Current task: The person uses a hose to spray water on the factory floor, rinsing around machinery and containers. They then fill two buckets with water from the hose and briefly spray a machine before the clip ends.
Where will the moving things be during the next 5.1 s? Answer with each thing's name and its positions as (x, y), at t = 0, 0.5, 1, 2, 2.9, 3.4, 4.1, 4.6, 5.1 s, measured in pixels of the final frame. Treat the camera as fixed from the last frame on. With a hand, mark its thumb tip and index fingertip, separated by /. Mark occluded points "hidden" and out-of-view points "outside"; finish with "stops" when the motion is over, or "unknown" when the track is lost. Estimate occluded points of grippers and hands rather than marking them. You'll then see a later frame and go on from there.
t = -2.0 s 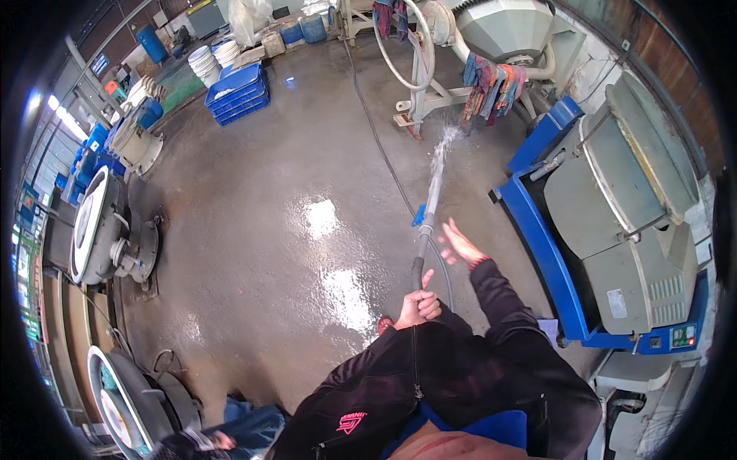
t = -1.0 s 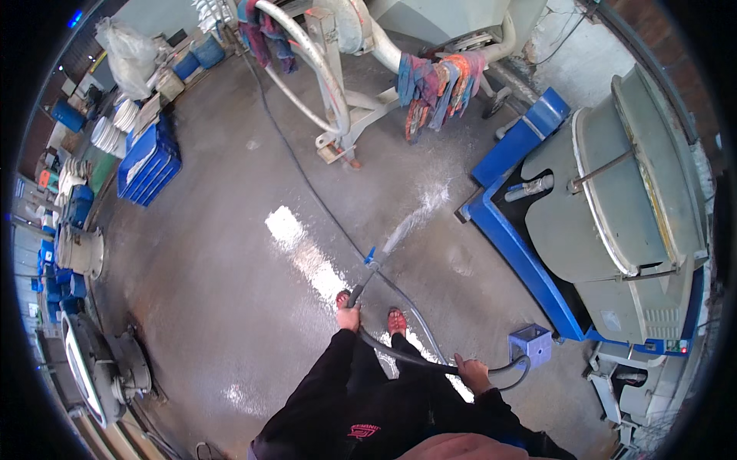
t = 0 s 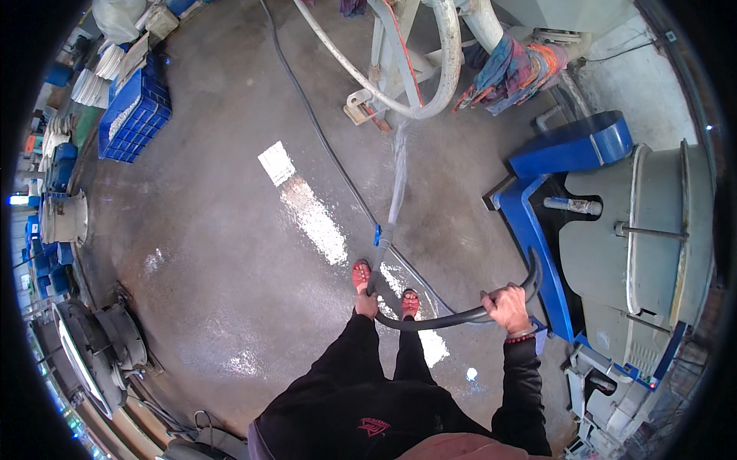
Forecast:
grey water hose with blue valve: (373, 276) (360, 230) (384, 237) (336, 265) (345, 225) (347, 245) (439, 258) (486, 297) (516, 324)
left hand: (373, 292)/(367, 290) (361, 252)/(354, 233) (381, 259)/(380, 239) (347, 285)/(343, 279) (335, 233)/(332, 230) (335, 256)/(336, 247) (414, 271)/(426, 249) (466, 301)/(484, 285) (492, 333)/(510, 316)
right hand: (484, 296)/(493, 304) (436, 284)/(439, 286) (414, 289)/(414, 292) (427, 300)/(420, 271) (340, 311)/(344, 307) (327, 328)/(331, 315) (398, 380)/(411, 370) (468, 330)/(474, 324) (523, 323)/(533, 317)

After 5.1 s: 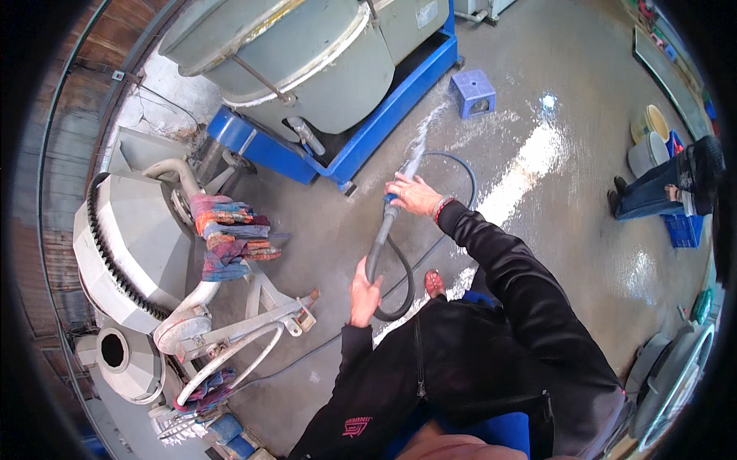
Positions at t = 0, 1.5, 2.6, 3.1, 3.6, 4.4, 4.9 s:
grey water hose with blue valve: (375, 247) (578, 67) hidden (648, 34) (614, 21) outside outside
left hand: (382, 277)/(369, 258) (590, 77)/(573, 64) (508, 69)/(511, 75) (518, 48)/(517, 52) (518, 125)/(512, 130) (575, 39)/(569, 44) outside
right hand: (393, 206)/(388, 193) (557, 121)/(550, 120) unknown

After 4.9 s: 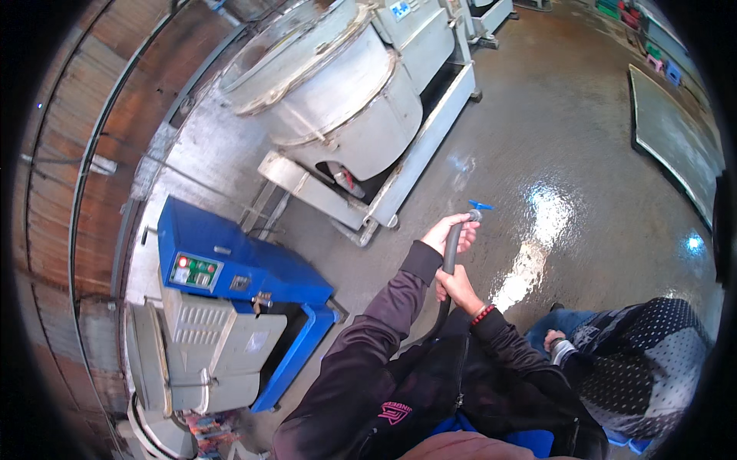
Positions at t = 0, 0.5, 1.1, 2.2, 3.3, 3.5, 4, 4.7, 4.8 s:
grey water hose with blue valve: (451, 247) (476, 172) (500, 185) (520, 202) (513, 248) (502, 263) (531, 265) (578, 246) (579, 236)
left hand: (471, 218)/(474, 228) (487, 205)/(484, 205) (512, 208)/(509, 208) (530, 207)/(523, 206) (504, 261)/(504, 247) (499, 270)/(502, 256) (530, 274)/(530, 266) (573, 257)/(568, 253) (573, 248)/(568, 244)
right hand: (432, 276)/(437, 281) (504, 137)/(495, 152) (501, 156)/(500, 157) (517, 182)/(515, 193) (537, 258)/(536, 260) (558, 319)/(555, 323) (580, 363)/(579, 364) (576, 374)/(570, 377) (577, 371)/(571, 376)

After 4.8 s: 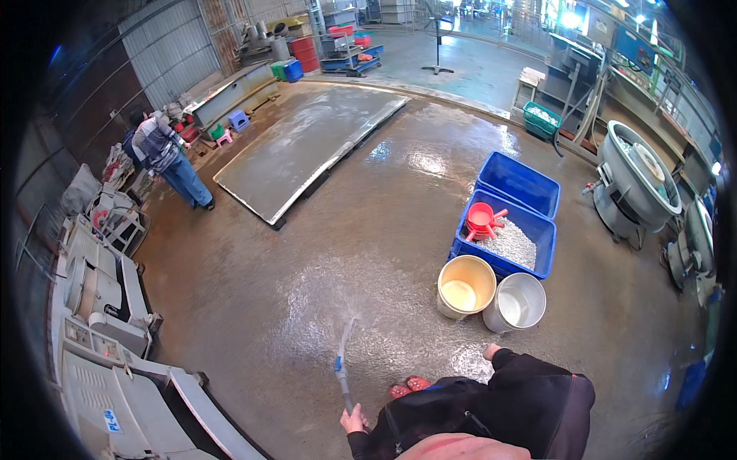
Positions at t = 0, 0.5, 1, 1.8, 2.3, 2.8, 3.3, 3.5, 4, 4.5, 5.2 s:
grey water hose with blue valve: (347, 396) (286, 398) (323, 354) (390, 295) (378, 305) (382, 316) (378, 314) (359, 328) (324, 377) (302, 389) (287, 411)
left hand: (358, 405)/(354, 409) (298, 408)/(302, 416) (353, 362)/(340, 361) (397, 313)/(394, 309) (394, 313)/(391, 314) (391, 327)/(394, 330) (389, 332)/(398, 335) (368, 342)/(380, 347) (350, 373)/(337, 385) (326, 385)/(319, 392) (306, 411)/(300, 414)
right hand: (483, 353)/(487, 355) (415, 319)/(411, 317) (447, 274)/(448, 277) (380, 246)/(383, 251) (357, 277)/(361, 284) (361, 290)/(372, 279) (369, 301)/(351, 294) (367, 295)/(352, 289) (407, 247)/(393, 240) (341, 297)/(331, 297) (345, 293)/(346, 295)

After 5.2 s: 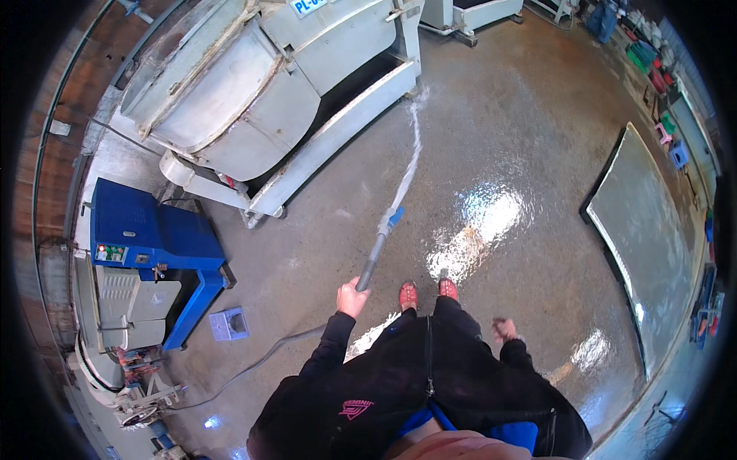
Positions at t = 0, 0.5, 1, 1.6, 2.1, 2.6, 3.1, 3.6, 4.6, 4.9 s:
grey water hose with blue valve: (370, 264) (392, 269) (428, 306) (429, 316) (399, 321) (344, 326) (316, 347) (298, 366) (281, 450) (295, 459)
left hand: (368, 290)/(365, 279) (389, 294)/(383, 281) (417, 327)/(418, 315) (415, 335)/(416, 328) (392, 343)/(392, 335) (349, 348)/(344, 340) (330, 356)/(326, 355) (313, 367)/(308, 369) outside outside
right hand: (494, 323)/(493, 320) (511, 294)/(508, 290) (529, 297)/(526, 293) (525, 304)/(530, 287) (443, 268)/(445, 255) (396, 286)/(398, 280) (419, 231)/(430, 229) (372, 206)/(382, 209) (293, 397)/(278, 405) (267, 410)/(264, 407)

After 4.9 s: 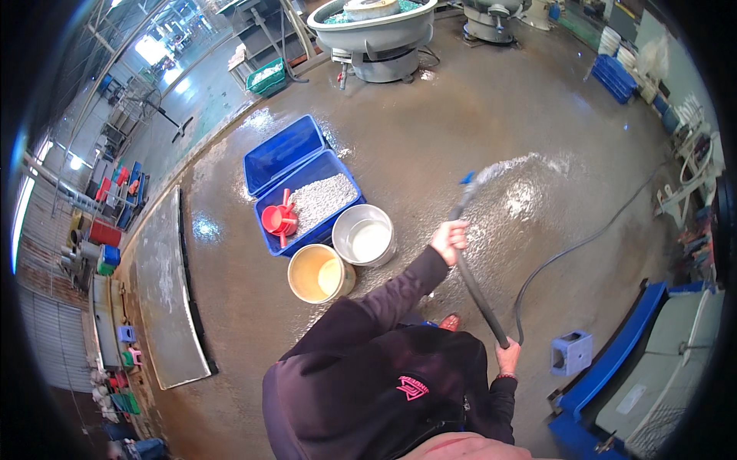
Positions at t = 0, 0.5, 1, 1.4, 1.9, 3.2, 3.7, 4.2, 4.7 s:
grey water hose with blue valve: (468, 276) (455, 223) (496, 138) (516, 117) (521, 89) (458, 18) (453, 6) (442, 11) (436, 14)
left hand: (464, 222)/(454, 225) (428, 212)/(428, 213) (479, 149)/(477, 150) (497, 125)/(496, 124) (501, 89)/(499, 89) (449, 19)/(448, 19) (445, 8)/(445, 8) (434, 13)/(432, 14) (431, 14)/(429, 15)
right hand: (499, 342)/(504, 343) (556, 202)/(560, 201) (556, 90)/(559, 88) (576, 97)/(577, 96) (576, 95)/(576, 97) (501, 26)/(503, 30) (487, 12)/(489, 15) (457, 6)/(460, 9) (446, 12)/(448, 15)

